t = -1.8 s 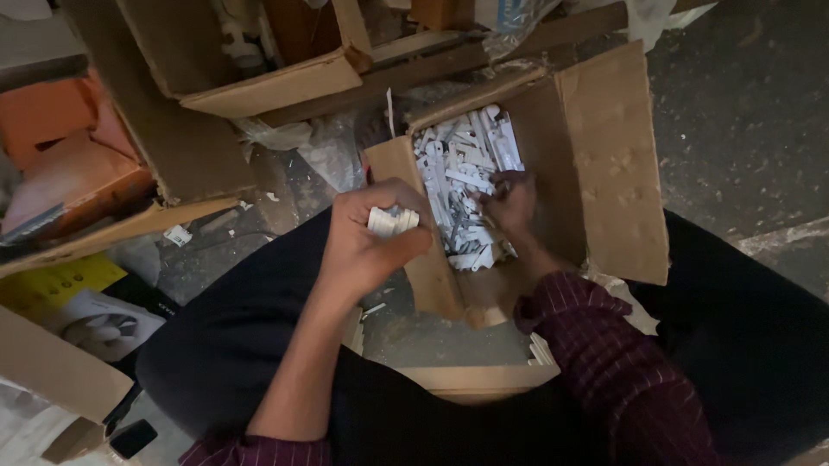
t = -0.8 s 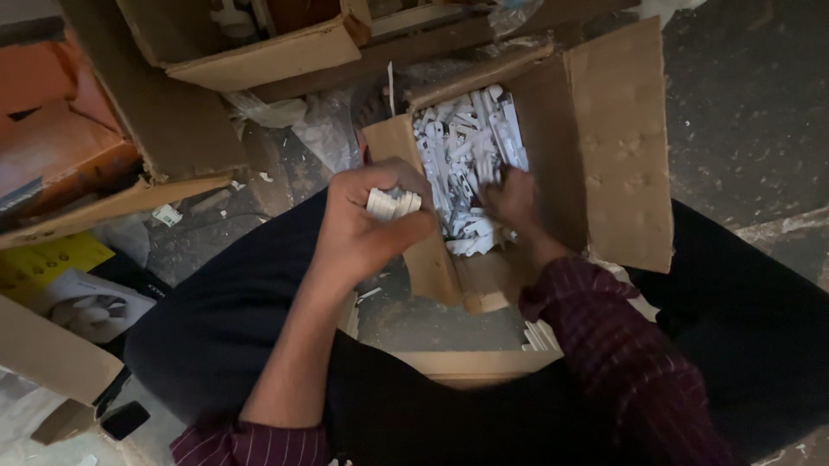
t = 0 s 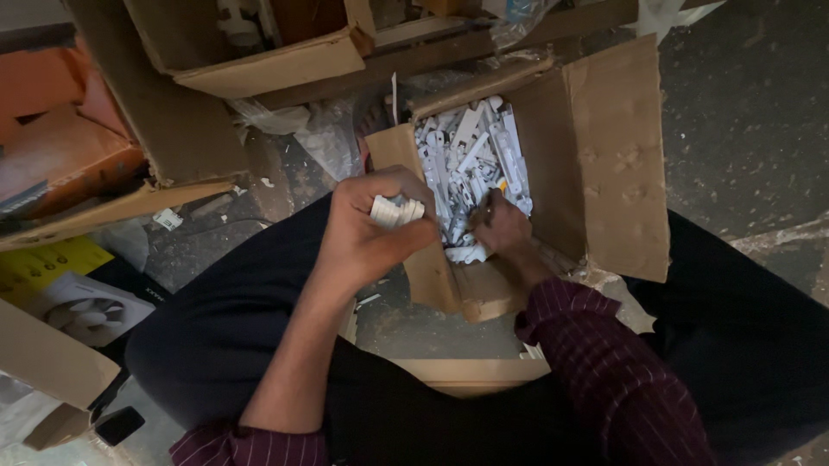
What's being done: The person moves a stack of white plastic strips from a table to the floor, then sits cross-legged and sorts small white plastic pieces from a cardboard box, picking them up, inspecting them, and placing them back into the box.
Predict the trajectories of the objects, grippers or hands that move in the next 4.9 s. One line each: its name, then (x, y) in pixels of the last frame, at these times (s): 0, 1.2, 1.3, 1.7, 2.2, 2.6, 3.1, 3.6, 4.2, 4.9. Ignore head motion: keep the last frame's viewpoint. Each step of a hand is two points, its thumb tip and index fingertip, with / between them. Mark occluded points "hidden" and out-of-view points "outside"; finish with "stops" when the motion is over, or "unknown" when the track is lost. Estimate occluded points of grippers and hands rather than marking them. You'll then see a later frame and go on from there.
small notched white plastic pieces: hidden (494, 191) (499, 190) (512, 189) (520, 165) (516, 168) (499, 190) (496, 183) stops
right hand: (478, 225)/(492, 206) (502, 188)/(489, 200) (507, 189)/(492, 193) (514, 173)/(499, 188) (513, 174)/(514, 174) (502, 178)/(501, 153) (489, 178)/(476, 167) (510, 162)/(477, 156) (503, 166)/(477, 159) (501, 164)/(483, 135)

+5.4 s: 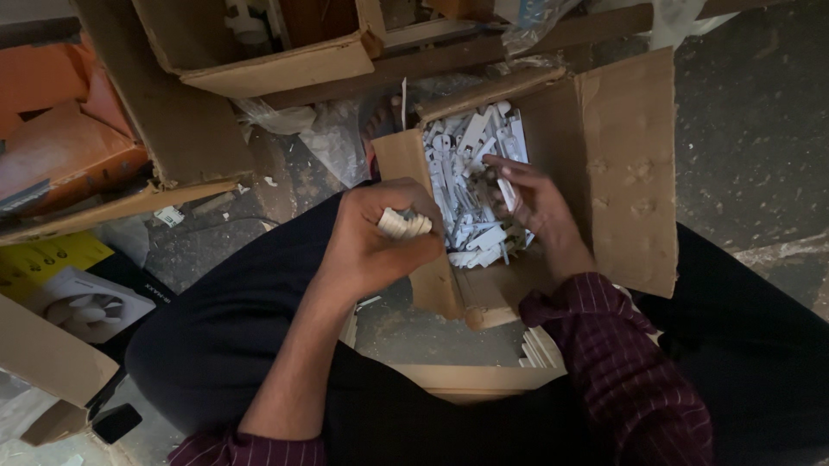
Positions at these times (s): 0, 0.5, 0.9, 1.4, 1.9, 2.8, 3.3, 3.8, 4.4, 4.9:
small notched white plastic pieces: (506, 193) (508, 190) (497, 183) (493, 182) (494, 186) (501, 190) (502, 195) (499, 196) hidden hidden
left hand: (433, 242)/(432, 236) (434, 245)/(431, 238) (437, 247)/(434, 238) (435, 246)/(432, 237) (435, 245)/(434, 236) (433, 247)/(434, 238) (435, 250)/(434, 242) (436, 249)/(435, 241) (432, 247)/(431, 236) (415, 233)/(416, 219)
right hand: (503, 173)/(489, 161) (506, 168)/(496, 160) (496, 189)/(481, 158) (488, 190)/(476, 160) (485, 184)/(474, 162) (494, 177)/(486, 176) (507, 184)/(493, 184) (513, 181)/(484, 184) (488, 174)/(494, 152) (457, 176)/(468, 147)

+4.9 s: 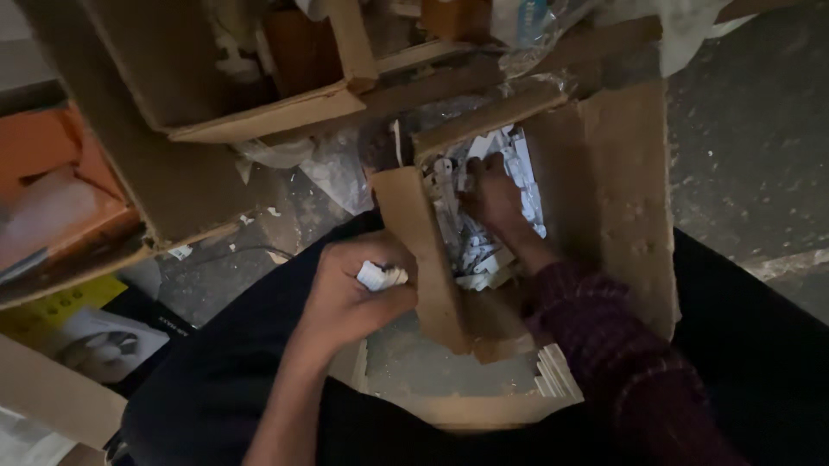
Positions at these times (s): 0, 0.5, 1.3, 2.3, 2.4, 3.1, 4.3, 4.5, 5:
stack of white plastic pieces: (382, 276) (387, 269) (474, 334) (473, 351) (472, 348) (479, 328) (449, 285) (471, 295) (449, 290)
small notched white plastic pieces: hidden hidden (504, 361) (628, 330) (604, 319) (521, 326) hidden hidden hidden
left hand: (408, 293)/(408, 279) (413, 288)/(411, 278) (479, 307)/(503, 306) (505, 356)/(506, 334) (508, 347)/(507, 327) (521, 343)/(508, 286) (495, 293)/(489, 278) (512, 311)/(507, 290) (489, 304)/(482, 286)
right hand: (460, 200)/(470, 170) (480, 183)/(474, 165) (535, 375)/(514, 358) (589, 353)/(610, 290) (575, 349)/(598, 273) (511, 399)/(529, 283) (501, 256)/(513, 229) (492, 260)/(496, 236) (517, 236)/(521, 234)

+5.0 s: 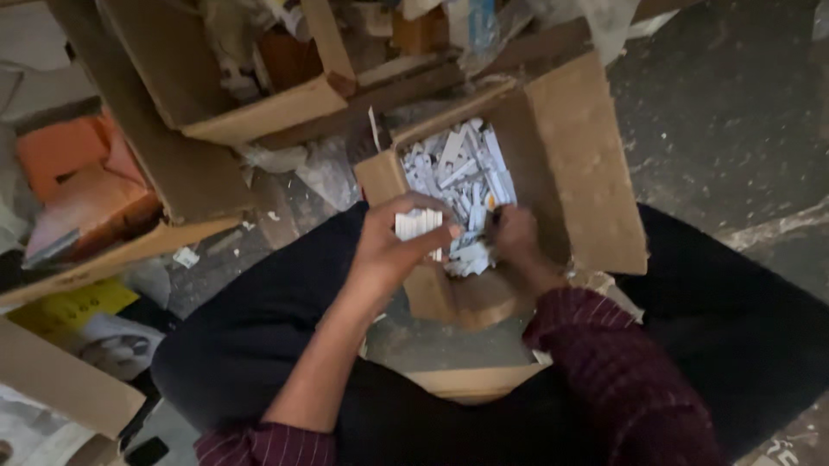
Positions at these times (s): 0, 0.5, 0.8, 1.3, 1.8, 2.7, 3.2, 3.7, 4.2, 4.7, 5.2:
stack of white plastic pieces: (418, 225) (408, 223) (409, 221) (402, 218) (397, 215) (387, 210) (383, 213) (385, 209) (383, 214) (417, 239) (413, 260)
small slotted white plastic pieces: hidden hidden hidden hidden hidden hidden hidden hidden (465, 199) (505, 202) (459, 270)
left hand: (452, 233)/(446, 221) (446, 226)/(443, 216) (445, 226)/(441, 214) (438, 222)/(434, 212) (435, 216)/(430, 208) (422, 211)/(416, 203) (419, 216)/(413, 207) (421, 215)/(414, 204) (418, 217)/(414, 210) (435, 226)/(439, 219) (431, 264)/(439, 251)
right hand: (497, 219)/(500, 217) (497, 230)/(500, 219) (453, 268)/(450, 255) (483, 249)/(487, 235) (501, 192)/(519, 151) (442, 240)/(460, 234) (449, 243)/(463, 227) (436, 242)/(457, 233) (475, 198)/(474, 188) (526, 207)/(511, 200) (481, 276)/(457, 276)

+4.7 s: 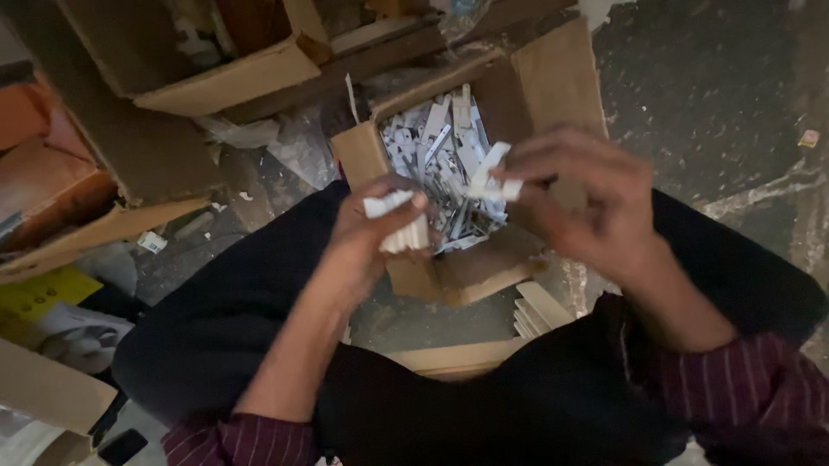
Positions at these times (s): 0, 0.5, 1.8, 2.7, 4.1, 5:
stack of white plastic pieces: (399, 220) (396, 242) (388, 236) (402, 237) (419, 249) (338, 209)
small slotted white plastic pieces: (492, 177) (446, 251) (443, 234) (454, 211) (445, 256) hidden
left hand: (418, 206)/(422, 198) (416, 246)/(423, 232) (428, 241)/(425, 215) (433, 244)/(446, 202) (449, 267)/(457, 230) (361, 207)/(361, 169)
right hand: (514, 183)/(499, 176) (469, 257)/(444, 257) (467, 234)/(458, 228) (483, 213)/(473, 194) (463, 273)/(446, 228) (486, 169)/(474, 148)

